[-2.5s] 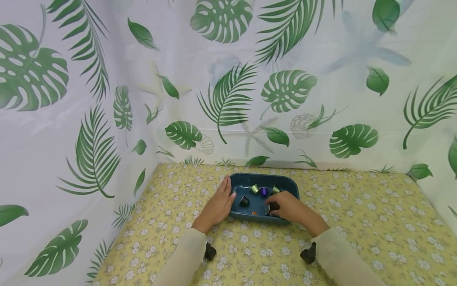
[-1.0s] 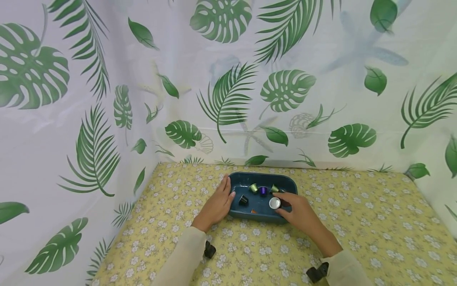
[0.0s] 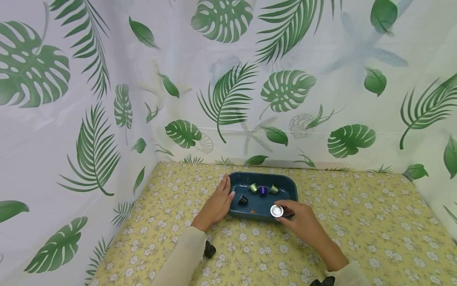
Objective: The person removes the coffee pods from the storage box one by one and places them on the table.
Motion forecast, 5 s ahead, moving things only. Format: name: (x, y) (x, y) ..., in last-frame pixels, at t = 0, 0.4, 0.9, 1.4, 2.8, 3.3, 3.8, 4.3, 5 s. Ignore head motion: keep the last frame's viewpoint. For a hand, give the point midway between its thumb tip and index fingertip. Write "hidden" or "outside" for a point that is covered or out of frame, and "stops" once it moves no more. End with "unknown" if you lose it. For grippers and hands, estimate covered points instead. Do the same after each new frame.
dark coffee pod with silver lid: (277, 211) (277, 214) (273, 219) (273, 225) (267, 236) stops
right hand: (278, 206) (278, 209) (276, 214) (274, 219) (268, 230) (267, 231) (269, 230) (272, 228) (273, 221)

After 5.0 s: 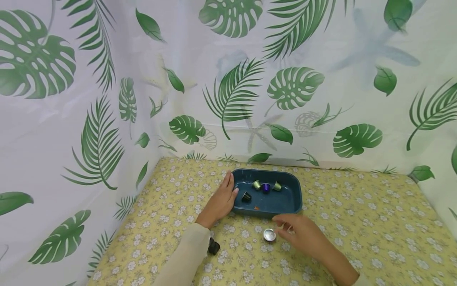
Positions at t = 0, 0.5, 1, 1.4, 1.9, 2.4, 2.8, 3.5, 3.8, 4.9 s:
right hand: (276, 219) (274, 204) (269, 197) (264, 195) (260, 196) (257, 198) (257, 199) (257, 200) (258, 199) (263, 195)

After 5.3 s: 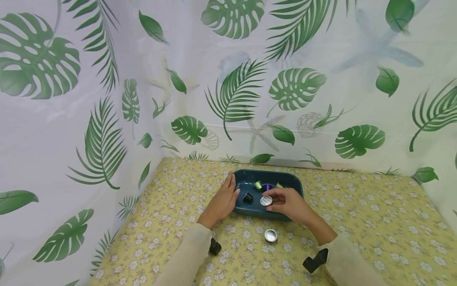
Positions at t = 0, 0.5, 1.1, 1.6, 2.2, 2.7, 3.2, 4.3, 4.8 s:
orange coffee pod with silver lid: (266, 201) (271, 205) (277, 212) (282, 220) (284, 227) (287, 232) (288, 236) (288, 239) (288, 240)
right hand: (269, 198) (274, 201) (278, 208) (283, 213) (285, 219) (286, 224) (287, 228) (287, 230) (288, 233)

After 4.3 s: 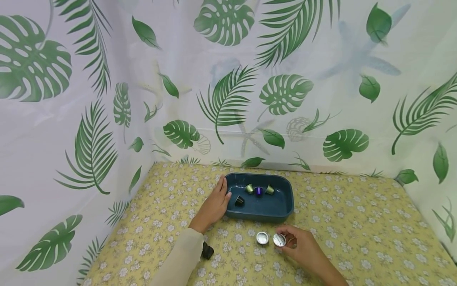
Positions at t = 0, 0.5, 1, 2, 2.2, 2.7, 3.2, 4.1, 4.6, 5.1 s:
right hand: (279, 232) (279, 234) (279, 235) (278, 234) (278, 234) (278, 233) (280, 232) (292, 229) (291, 218) (286, 207)

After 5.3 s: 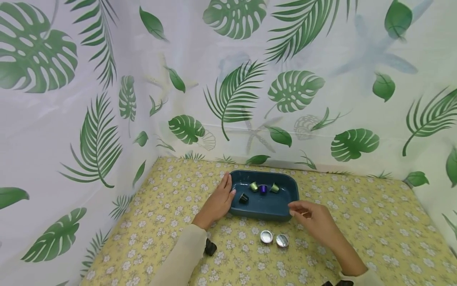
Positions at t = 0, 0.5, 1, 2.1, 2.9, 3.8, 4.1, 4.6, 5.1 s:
right hand: (290, 203) (286, 195) (281, 189) (275, 185) stops

